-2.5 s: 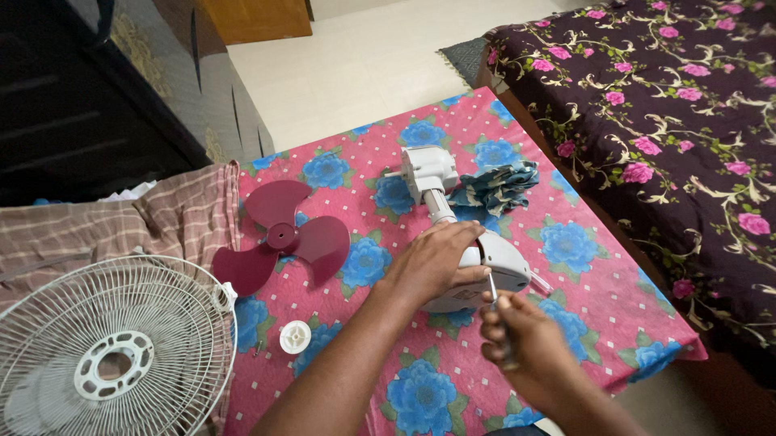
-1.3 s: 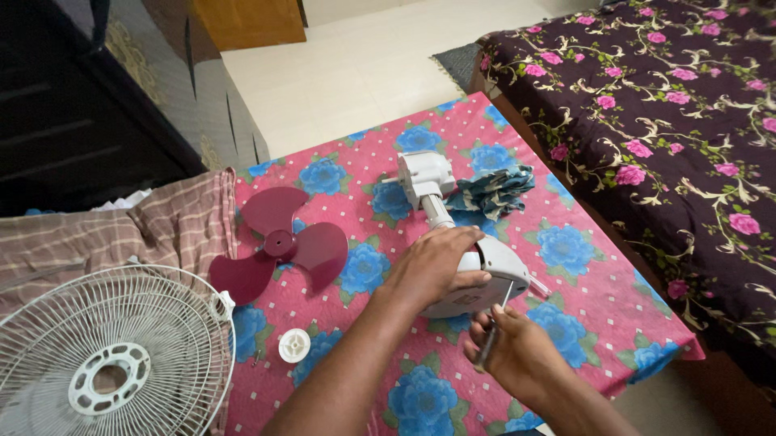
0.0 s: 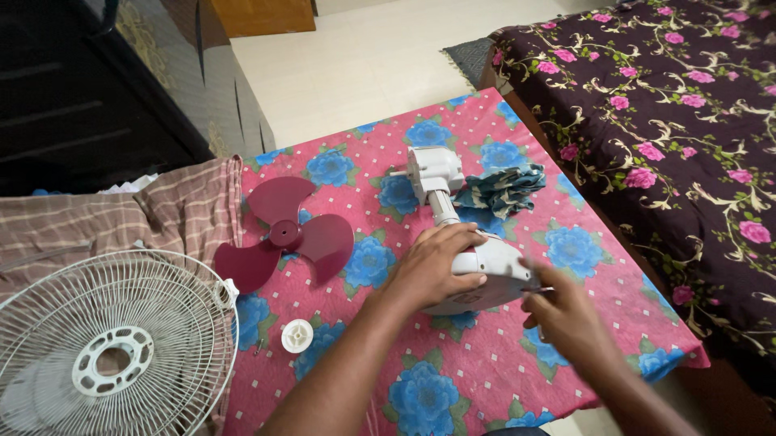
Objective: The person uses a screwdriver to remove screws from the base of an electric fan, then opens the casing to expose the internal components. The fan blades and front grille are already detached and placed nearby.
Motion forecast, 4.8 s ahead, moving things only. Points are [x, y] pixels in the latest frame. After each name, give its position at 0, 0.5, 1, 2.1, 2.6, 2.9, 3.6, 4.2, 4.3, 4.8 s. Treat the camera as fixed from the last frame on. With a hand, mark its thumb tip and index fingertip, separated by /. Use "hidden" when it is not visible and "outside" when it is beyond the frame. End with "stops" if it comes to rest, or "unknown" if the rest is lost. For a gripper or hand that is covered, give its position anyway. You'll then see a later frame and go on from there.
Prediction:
white and maroon fan body: [466, 242] [456, 234] [445, 235] [438, 232] [440, 235] [437, 234] [435, 235] [405, 240] [406, 241] [416, 251]
screwdriver: [548, 291] [590, 283] [564, 275] [548, 253] [551, 252] [555, 261] [531, 259] [466, 273] [469, 276] [490, 310]
left hand: [483, 282]/[483, 238] [498, 283]/[499, 236] [514, 288]/[500, 246] [506, 284]/[497, 263] [506, 285]/[496, 267] [507, 285]/[497, 264] [499, 289]/[493, 268] [421, 298]/[381, 211] [430, 291]/[356, 215] [420, 261]/[339, 232]
right hand: [527, 297]/[524, 264] [597, 286]/[598, 280] [561, 269]/[569, 274] [549, 263]/[536, 254] [558, 262]/[544, 253] [548, 263]/[558, 285] [528, 264]/[535, 259] [469, 279]/[466, 277] [474, 284]/[462, 277] [482, 302]/[466, 316]

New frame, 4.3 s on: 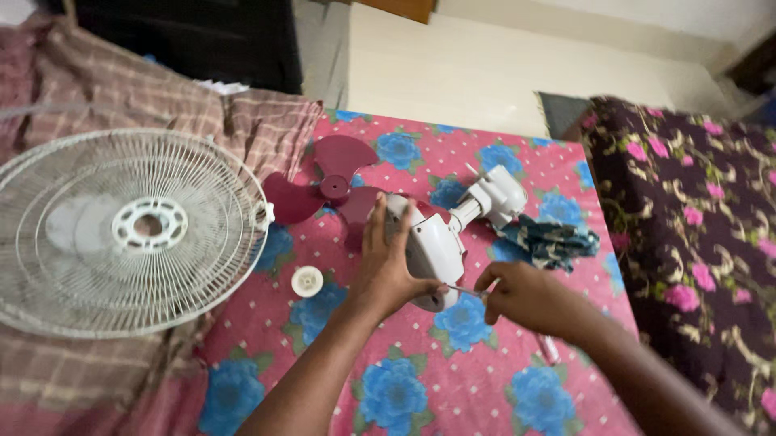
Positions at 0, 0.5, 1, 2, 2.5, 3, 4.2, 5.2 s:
white and maroon fan body: [441, 240] [445, 253] [450, 253] [448, 246] [443, 246] [439, 247] [428, 241] [428, 236]
screwdriver: [485, 294] [491, 334] [492, 333] [484, 325] [481, 329] [474, 323] [468, 319] [471, 282]
left hand: [443, 293]/[408, 198] [445, 264]/[386, 208] [452, 267]/[394, 208] [459, 268]/[404, 208] [455, 270]/[399, 208] [453, 270]/[398, 208] [443, 265]/[387, 208] [430, 234]/[391, 192]
right hand: [487, 302]/[477, 293] [486, 323]/[466, 331] [489, 336]/[462, 323] [485, 337]/[469, 322] [480, 317]/[460, 321] [470, 327]/[456, 329] [463, 319]/[459, 325] [469, 284]/[459, 297]

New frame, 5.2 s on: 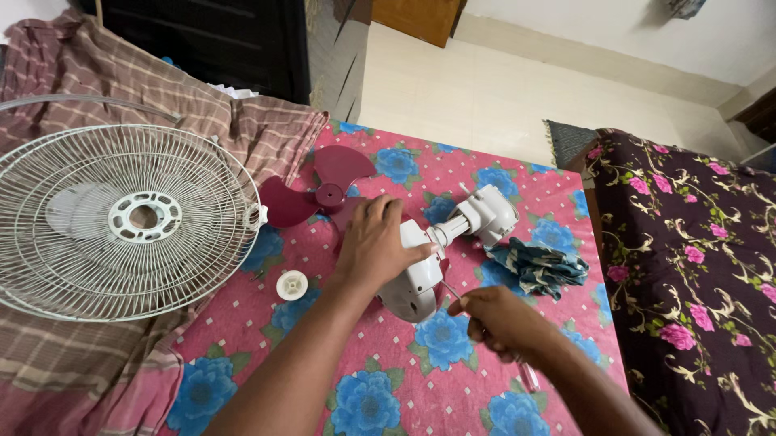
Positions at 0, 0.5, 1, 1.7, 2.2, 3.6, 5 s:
white and maroon fan body: [428, 252] [422, 251] [409, 250] [399, 249] [397, 249] [407, 258] [410, 260]
screwdriver: [466, 304] [470, 296] [435, 247] [403, 225] [396, 228] [414, 227] [416, 233]
left hand: [430, 250]/[397, 204] [410, 237]/[406, 215] [372, 212]/[387, 203] [364, 209]/[374, 202] [365, 212]/[374, 203] [372, 223]/[376, 208] [393, 255]/[391, 251]
right hand: [464, 305]/[452, 318] [463, 274]/[448, 282] [426, 265]/[418, 256] [381, 259]/[402, 214] [375, 260]/[396, 217] [402, 247]/[401, 233] [404, 250]/[402, 245]

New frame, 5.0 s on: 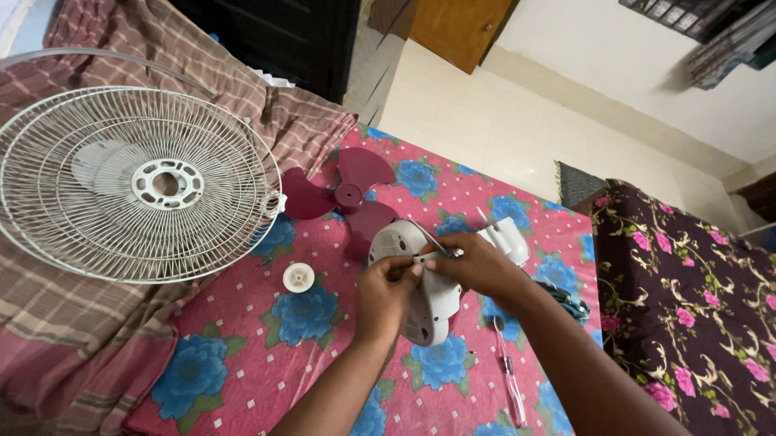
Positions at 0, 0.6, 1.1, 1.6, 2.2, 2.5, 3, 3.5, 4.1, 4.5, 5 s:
white and maroon fan body: [434, 275] [435, 273] [434, 272] [431, 272] [435, 271] [435, 271] [436, 270] [435, 269] [437, 270] [450, 276] [462, 277]
screwdriver: [445, 249] [450, 247] [447, 240] [457, 257] [466, 288] [469, 287] [465, 286] [463, 262] [449, 265] [462, 267] [472, 269]
left hand: [418, 267]/[416, 263] [422, 271]/[422, 265] [415, 269]/[424, 260] [413, 269]/[418, 260] [416, 267]/[421, 257] [416, 267]/[421, 257] [425, 273]/[414, 253] [410, 260]/[410, 261] [388, 351]/[390, 347] [458, 378]/[457, 374] [446, 394]/[444, 380]
right hand: [431, 264]/[428, 258] [434, 266]/[431, 260] [434, 264]/[436, 244] [449, 274]/[446, 250] [472, 293]/[468, 278] [477, 291]/[473, 279] [473, 291]/[468, 280] [451, 282]/[463, 254] [438, 276]/[441, 244] [451, 279]/[448, 248] [459, 279]/[455, 251]

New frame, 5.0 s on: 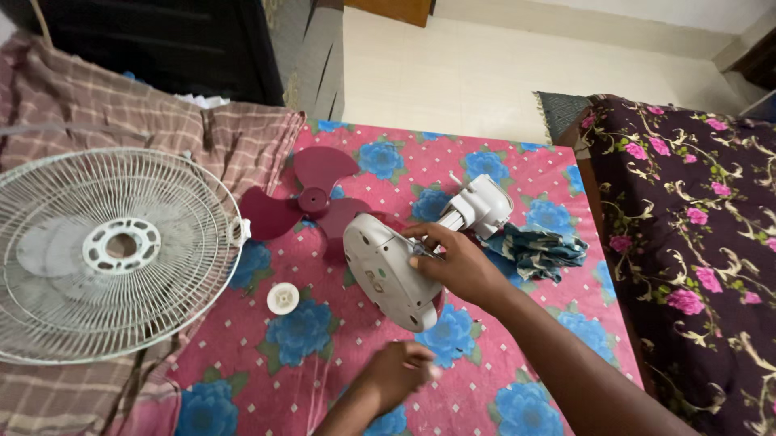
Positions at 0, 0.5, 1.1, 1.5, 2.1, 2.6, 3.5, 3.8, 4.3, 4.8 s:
screwdriver: [423, 248] [439, 235] [441, 261] [441, 261] [439, 267] [423, 251] [460, 292] [456, 290] [461, 269] [451, 255]
left hand: [438, 374]/[436, 359] [425, 298]/[384, 212] [405, 294]/[370, 209] [406, 294]/[369, 209] [406, 255]/[359, 211] [399, 285]/[374, 261] [407, 272]/[374, 267] [406, 273]/[373, 266] [408, 276]/[375, 267] [412, 259]/[414, 238]
right hand: [413, 262]/[404, 235] [436, 245]/[432, 243] [435, 277]/[429, 251] [435, 279]/[428, 263] [429, 283]/[423, 262] [420, 272]/[412, 237] [466, 298]/[451, 278] [463, 292]/[447, 273] [461, 272]/[448, 262] [448, 250]/[445, 252]

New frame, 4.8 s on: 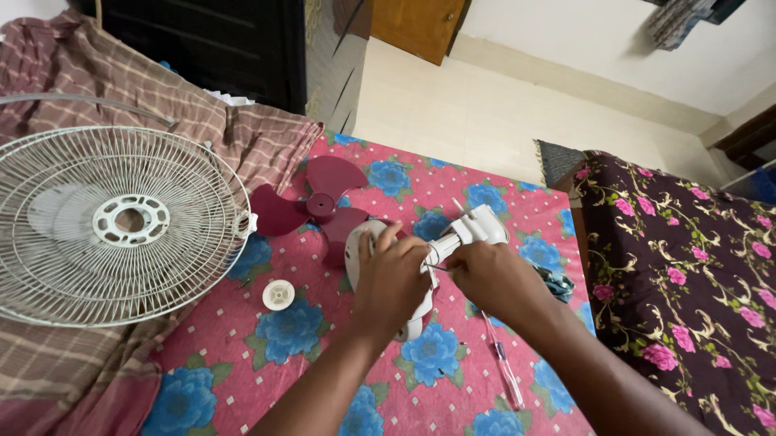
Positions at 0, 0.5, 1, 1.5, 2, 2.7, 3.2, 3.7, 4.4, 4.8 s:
screwdriver: [461, 272] [463, 274] [462, 274] [460, 271] [459, 268] [464, 257] [460, 260] [457, 258] [451, 256] [438, 277]
left hand: [423, 272]/[427, 252] [419, 277]/[426, 251] [419, 277]/[425, 251] [417, 275]/[425, 251] [429, 262]/[430, 259] [429, 262]/[425, 260] [425, 274]/[426, 261] [419, 278]/[421, 249] [414, 275]/[389, 213] [427, 296]/[378, 264]
right hand: [459, 267]/[455, 270] [463, 272]/[457, 272] [461, 271]/[458, 275] [462, 270]/[456, 269] [460, 269]/[445, 262] [463, 248]/[473, 252] [465, 256]/[473, 264] [459, 266]/[472, 264] [460, 268]/[455, 260] [437, 288]/[442, 279]

